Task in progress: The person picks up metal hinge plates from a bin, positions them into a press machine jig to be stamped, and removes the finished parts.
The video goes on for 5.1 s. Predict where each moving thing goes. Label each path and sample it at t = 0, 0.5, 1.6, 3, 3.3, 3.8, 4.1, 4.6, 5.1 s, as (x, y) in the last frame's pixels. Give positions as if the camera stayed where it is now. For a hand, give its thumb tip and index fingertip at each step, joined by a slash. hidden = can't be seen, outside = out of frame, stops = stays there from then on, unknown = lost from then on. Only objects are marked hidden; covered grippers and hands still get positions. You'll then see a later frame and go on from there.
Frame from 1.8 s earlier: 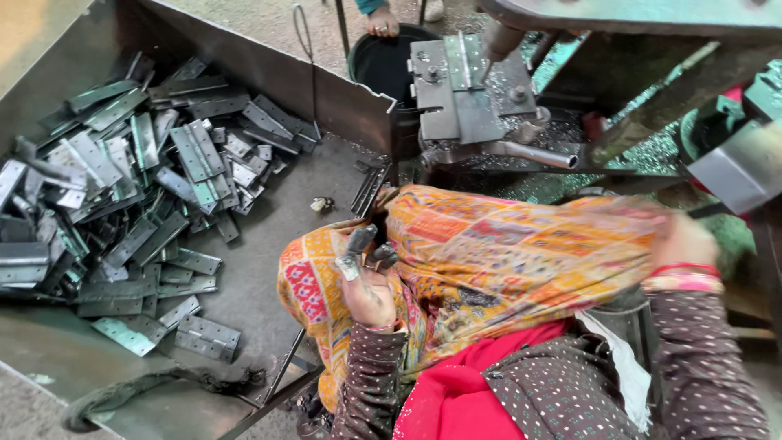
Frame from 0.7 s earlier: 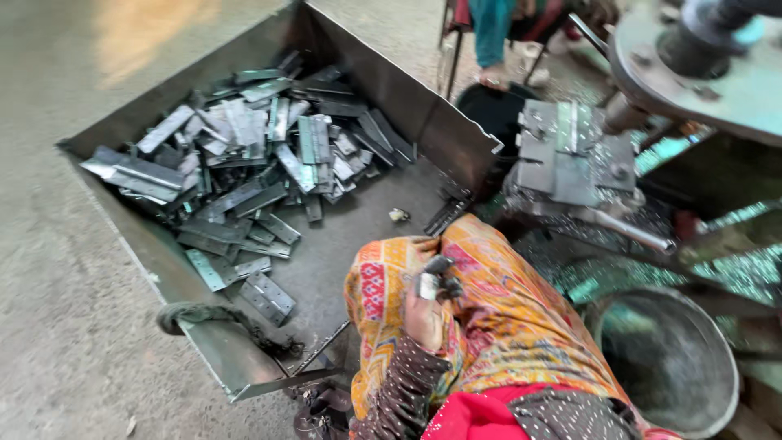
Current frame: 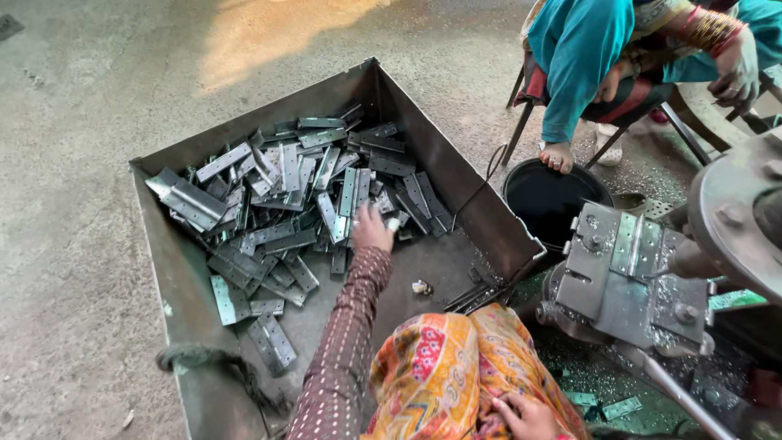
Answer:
steel press lever handle: (678, 394) (678, 394) (678, 394) (593, 381) (593, 382) (598, 379) (599, 365) (615, 373) (640, 390)
steel hinge plate: hidden (369, 212) (627, 305) (618, 277) (623, 280) (634, 260) (632, 250) (635, 263) (649, 339)
left hand: (392, 225)/(373, 203) (367, 233)/(359, 223) (606, 343)/(623, 324) (598, 299)/(593, 281) (599, 308)/(594, 287) (601, 297)/(596, 287) (600, 282)/(597, 273) (610, 304)/(603, 288) (636, 345)/(627, 339)
right hand: (494, 403)/(494, 400) (490, 404)/(494, 403) outside (592, 407)/(615, 407) (588, 411)/(613, 410) (588, 410)/(611, 412) (594, 396)/(622, 397) (638, 385)/(663, 375) (676, 384)/(706, 375)

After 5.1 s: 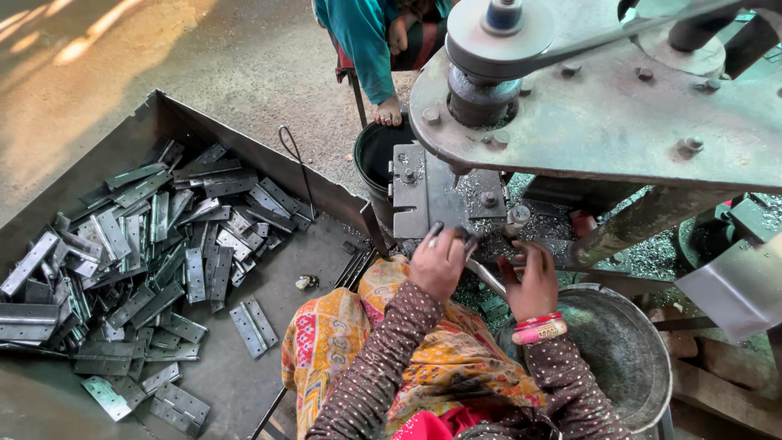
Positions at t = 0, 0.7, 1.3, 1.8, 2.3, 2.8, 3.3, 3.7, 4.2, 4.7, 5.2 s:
steel press lever handle: (486, 277) (481, 275) (483, 288) (484, 296) (480, 304) (480, 294) (477, 277) (485, 293) (477, 277) stops
steel hinge plate: (452, 236) (450, 216) (450, 210) (449, 207) (443, 202) (444, 184) (439, 173) stops
steel hinge plate: (254, 326) (254, 326) (254, 326) (254, 326) (254, 326) (254, 326) (254, 326) (254, 326) (239, 321) (248, 325) (402, 218)
left hand: (463, 244)/(457, 243) (461, 238)/(441, 222) (452, 240)/(441, 226) (449, 248)/(441, 238) (447, 231)/(439, 217) (448, 215)/(443, 208) (442, 207)/(438, 200) (432, 226)/(427, 218) (246, 323)/(239, 327) (243, 328)/(243, 331) (405, 247)/(399, 236)
right hand: (501, 260)/(516, 242) (491, 265)/(503, 253) (488, 315)/(505, 300) (486, 322)/(501, 315) (484, 319)/(500, 316) (485, 312)/(501, 307) (479, 303)/(499, 292) (488, 315)/(504, 299) (496, 285)/(505, 273) (488, 287)/(497, 278) (484, 290)/(493, 278)

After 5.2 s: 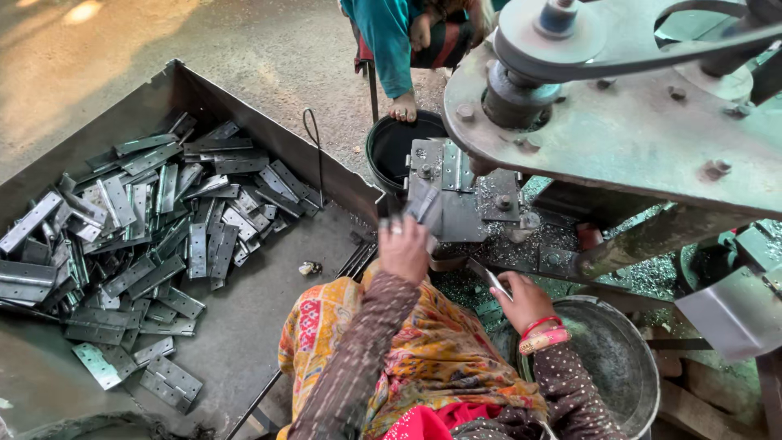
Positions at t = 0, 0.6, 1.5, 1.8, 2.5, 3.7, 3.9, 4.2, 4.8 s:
steel press lever handle: (491, 279) (492, 281) (485, 280) (486, 292) (487, 289) (485, 289) (488, 273) (506, 286) (499, 280)
steel hinge plate: (458, 169) (458, 169) (458, 158) (457, 152) hidden hidden hidden hidden hidden
steel hinge plate: (423, 209) (444, 220) (460, 207) (460, 202) (461, 192) (457, 172) (462, 193) (481, 246) (455, 207)
left hand: (420, 238)/(415, 227) (430, 251)/(439, 230) (462, 230)/(453, 214) (464, 233)/(452, 220) (458, 227)/(450, 209) (458, 201)/(451, 196) (463, 238)/(460, 225) (474, 265)/(470, 252) (459, 227)/(434, 203)
right hand: (492, 290)/(501, 279) (492, 291)/(502, 278) (485, 304)/(501, 289) (487, 317)/(502, 311) (488, 314)/(505, 305) (484, 311)/(503, 307) (500, 266)/(518, 256) (518, 258)/(535, 245) (519, 263)/(528, 252)

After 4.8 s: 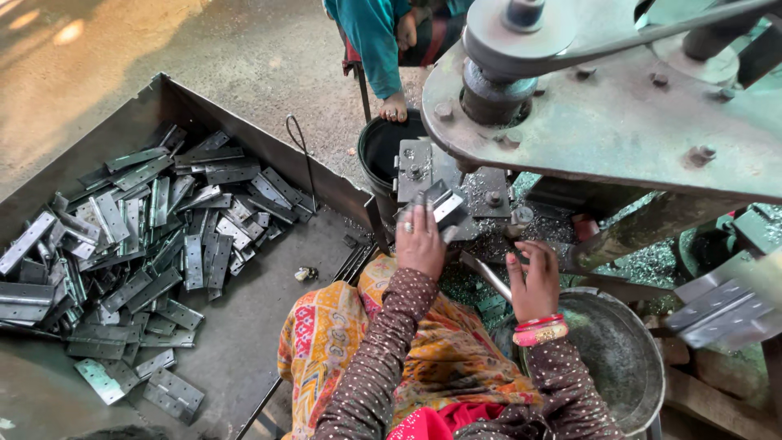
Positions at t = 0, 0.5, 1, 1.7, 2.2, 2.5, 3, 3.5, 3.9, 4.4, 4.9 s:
steel press lever handle: (490, 276) (485, 276) (483, 277) (484, 278) (485, 267) (481, 295) (480, 292) (480, 277) (483, 292) (491, 278) (491, 278)
steel hinge plate: (442, 205) (449, 220) (451, 206) (452, 204) (451, 189) (450, 193) (448, 179) (446, 171) stops
steel hinge plate: (219, 262) (219, 262) (219, 262) (219, 262) (219, 262) (219, 262) (219, 262) (219, 262) (207, 260) (194, 258) (204, 268)
left hand: (449, 225)/(423, 202) (453, 238)/(426, 221) (461, 236)/(444, 219) (452, 227)/(443, 213) (461, 215)/(444, 205) (451, 227)/(442, 212) (453, 214)/(447, 209) (450, 206)/(444, 196) (436, 224)/(433, 216) (214, 266)/(211, 262) (221, 278)/(216, 267)
right hand: (509, 257)/(518, 246) (506, 261)/(513, 254) (495, 265)/(506, 258) (486, 299)/(503, 291) (486, 294)/(507, 285) (486, 320)/(504, 320) (484, 315)/(501, 310) (481, 302)/(503, 293) (486, 313)/(505, 299) (515, 253)/(525, 247) (514, 255)/(523, 244)

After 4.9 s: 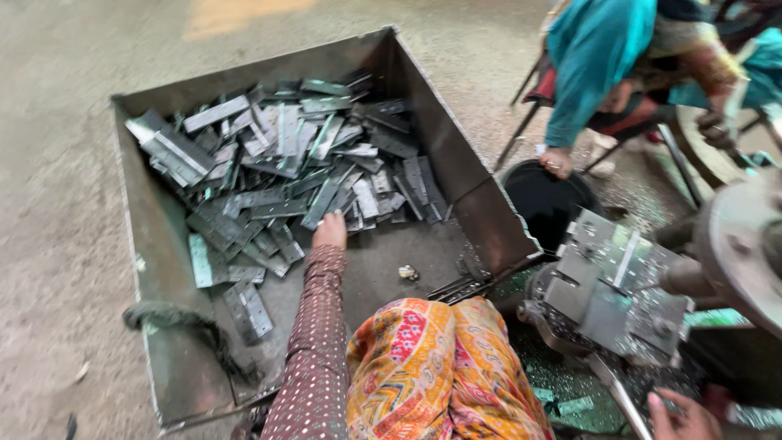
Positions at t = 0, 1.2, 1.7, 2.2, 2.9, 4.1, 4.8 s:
steel press lever handle: (620, 395) (616, 376) (574, 393) (585, 369) (578, 387) (624, 398) (627, 397)
steel hinge plate: (626, 260) (626, 260) (637, 248) hidden hidden hidden hidden
steel hinge plate: (338, 210) (636, 328) (636, 305) (628, 285) (636, 275) (635, 336) (596, 295)
left hand: (339, 224)/(339, 210) (600, 348)/(592, 315) (602, 319)/(600, 299) (599, 307)/(598, 287) (611, 302)/(608, 285) (606, 359)/(613, 339) (607, 321)/(607, 284)
right hand: (650, 383)/(665, 378) (628, 385)/(643, 379) (570, 416)/(589, 427) (583, 402)/(600, 404) (574, 412)/(591, 415) (656, 392)/(687, 389) (677, 401)/(704, 401)

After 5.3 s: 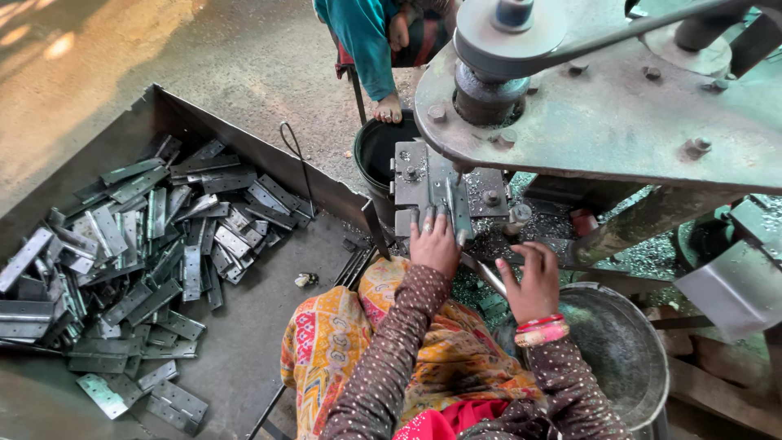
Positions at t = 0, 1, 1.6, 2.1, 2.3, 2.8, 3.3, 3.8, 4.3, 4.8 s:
steel press lever handle: (487, 275) (483, 293) (483, 296) (483, 277) (486, 295) (500, 270) (500, 270) (500, 270) (482, 271) (482, 274)
steel hinge plate: (451, 208) (446, 199) (446, 183) (444, 170) (444, 169) (438, 167) stops
steel hinge plate: hidden (228, 246) (228, 246) (228, 246) (228, 246) (228, 246) (217, 247) (232, 293) (246, 293) (424, 219)
left hand: (461, 236)/(446, 220) (451, 221)/(443, 209) (449, 221)/(445, 209) (445, 207)/(442, 196) (445, 204)/(442, 198) (314, 240)/(297, 229) (233, 255)/(224, 255) (243, 314)/(225, 305) (255, 297)/(236, 290) (424, 237)/(406, 221)
right hand: (499, 261)/(517, 248) (485, 314)/(503, 308) (486, 311)/(502, 305) (485, 306)/(503, 296) (487, 311)/(504, 310) (523, 261)/(532, 258) (522, 256)/(532, 253) (509, 252)/(517, 250) (492, 262)/(500, 255) (488, 268)/(496, 257)

